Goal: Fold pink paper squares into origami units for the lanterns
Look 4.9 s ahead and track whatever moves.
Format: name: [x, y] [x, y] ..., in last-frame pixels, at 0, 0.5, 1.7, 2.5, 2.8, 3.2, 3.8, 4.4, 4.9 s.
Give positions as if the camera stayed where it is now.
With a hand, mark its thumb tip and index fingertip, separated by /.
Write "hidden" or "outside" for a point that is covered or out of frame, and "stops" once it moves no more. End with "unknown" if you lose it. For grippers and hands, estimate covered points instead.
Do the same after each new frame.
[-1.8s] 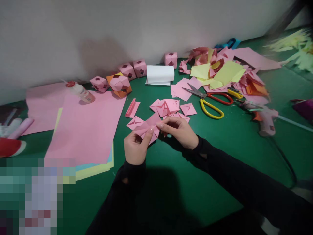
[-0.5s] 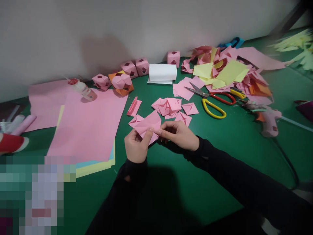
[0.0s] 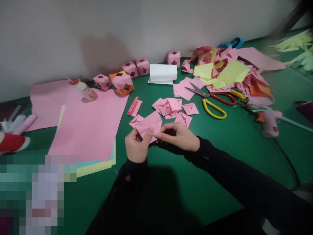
folded pink paper piece: [149, 126] [150, 126] [139, 126] [147, 129] [149, 124] [153, 123] [154, 125] [152, 123] [152, 123]
left hand: [153, 127]/[151, 125] [154, 128]/[152, 125] [145, 123]/[148, 127] [155, 130]/[158, 129] [153, 128]/[154, 132] [154, 130]/[154, 128] [159, 133]/[158, 131] [157, 130]/[155, 129] [157, 132]/[156, 132]
right hand: [153, 140]/[160, 140] [154, 140]/[161, 138] [160, 126]/[158, 128] [158, 139]/[159, 132] [158, 132]/[160, 130] [158, 132]/[164, 129] [159, 136]/[168, 132] [159, 127]/[162, 129] [159, 128]/[164, 129]

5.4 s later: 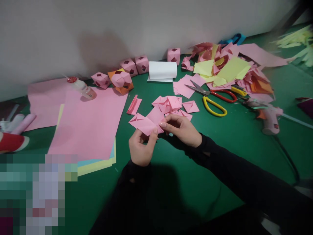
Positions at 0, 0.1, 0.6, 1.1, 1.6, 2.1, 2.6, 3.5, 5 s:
folded pink paper piece: [152, 122] [152, 123] [151, 125] [150, 126] [150, 127] [152, 127] [151, 127] [150, 126] [143, 123]
left hand: [157, 130]/[155, 130] [157, 130]/[155, 130] [156, 128]/[155, 133] [156, 130]/[156, 129] [156, 129]/[156, 135] [159, 129]/[158, 130] [157, 129]/[157, 130] [156, 128]/[157, 134] [147, 125]/[147, 125]
right hand: [158, 127]/[163, 127] [157, 128]/[163, 127] [158, 129]/[162, 128] [158, 126]/[162, 128] [159, 127]/[161, 128] [160, 124]/[162, 127] [160, 123]/[161, 128] [160, 123]/[162, 128] [153, 142]/[154, 139]

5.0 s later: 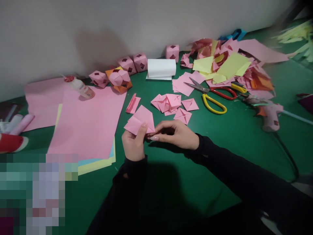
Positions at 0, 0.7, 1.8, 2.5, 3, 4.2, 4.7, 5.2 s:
folded pink paper piece: [141, 121] [154, 131] [161, 138] [163, 138] [164, 135] [160, 132] stops
left hand: [146, 123]/[146, 124] [145, 121]/[144, 113] [160, 128]/[157, 133] [161, 129]/[158, 134] [160, 129]/[158, 133] [156, 127]/[154, 131] [162, 131]/[158, 135] [162, 131]/[160, 135]
right hand: [152, 141]/[153, 138] [159, 125]/[162, 126] [160, 129]/[160, 130] [158, 130]/[158, 129] [158, 129]/[159, 126] [159, 123]/[161, 128] [159, 127]/[161, 127] [159, 127]/[158, 127]

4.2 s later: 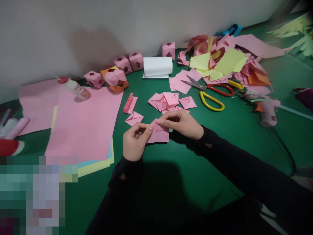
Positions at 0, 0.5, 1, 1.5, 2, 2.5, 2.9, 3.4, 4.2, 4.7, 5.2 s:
folded pink paper piece: [158, 132] [158, 132] [158, 132] [159, 136] [158, 133] [157, 135] [156, 134] [156, 134] [153, 126] stops
left hand: [154, 126]/[152, 131] [160, 130]/[157, 135] [160, 130]/[159, 134] [162, 133]/[160, 137] [160, 131]/[157, 137] [160, 131]/[154, 140] [158, 128]/[155, 137] [158, 129]/[156, 133] [151, 125]/[151, 126] stops
right hand: [156, 123]/[159, 128] [157, 126]/[159, 126] [156, 126]/[156, 126] [156, 131]/[161, 128] [158, 118]/[167, 128] [156, 122]/[166, 130] [155, 124]/[167, 130] [156, 123]/[168, 130] [163, 110]/[165, 125] [158, 121]/[161, 124] [162, 113]/[164, 125]

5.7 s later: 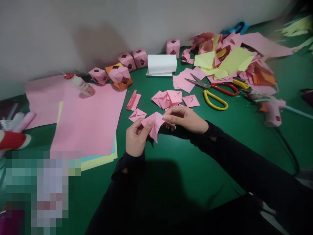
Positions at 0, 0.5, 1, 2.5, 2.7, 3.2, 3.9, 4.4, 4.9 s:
folded pink paper piece: [154, 125] [159, 127] [161, 128] [156, 126] [156, 127] stops
left hand: [153, 121]/[154, 126] [159, 123]/[155, 128] [164, 127]/[159, 131] [153, 119]/[153, 122] [155, 121]/[154, 123] [157, 121]/[156, 125] [160, 124]/[157, 126] [163, 127]/[160, 125] [164, 128]/[160, 127]
right hand: [163, 119]/[163, 122] [162, 122]/[166, 125] [160, 130]/[171, 126] [161, 128]/[162, 128] [162, 132]/[161, 128] [162, 133]/[162, 130] [161, 124]/[162, 123] [161, 123]/[164, 123] [162, 115]/[164, 120]

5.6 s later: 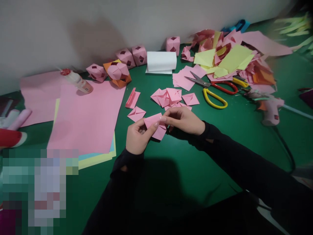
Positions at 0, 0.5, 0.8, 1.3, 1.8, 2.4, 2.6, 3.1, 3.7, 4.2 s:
folded pink paper piece: [156, 126] [155, 127] [155, 127] [154, 125] [150, 119] [149, 118] [152, 120] [156, 122] [156, 122] [154, 121]
left hand: [160, 123]/[158, 121] [157, 122]/[157, 121] [158, 123]/[157, 121] [156, 121]/[155, 125] [148, 117]/[148, 122] [147, 117]/[147, 121] [151, 118]/[151, 122] [158, 122]/[157, 126] [159, 123]/[156, 130] [157, 121]/[156, 121]
right hand: [159, 123]/[163, 124] [159, 130]/[164, 130] [159, 130]/[165, 131] [160, 129]/[166, 129] [164, 113]/[163, 119] [163, 120]/[161, 120] [162, 122]/[161, 120] [158, 128]/[167, 126] [159, 129]/[169, 126] [158, 126]/[163, 127]

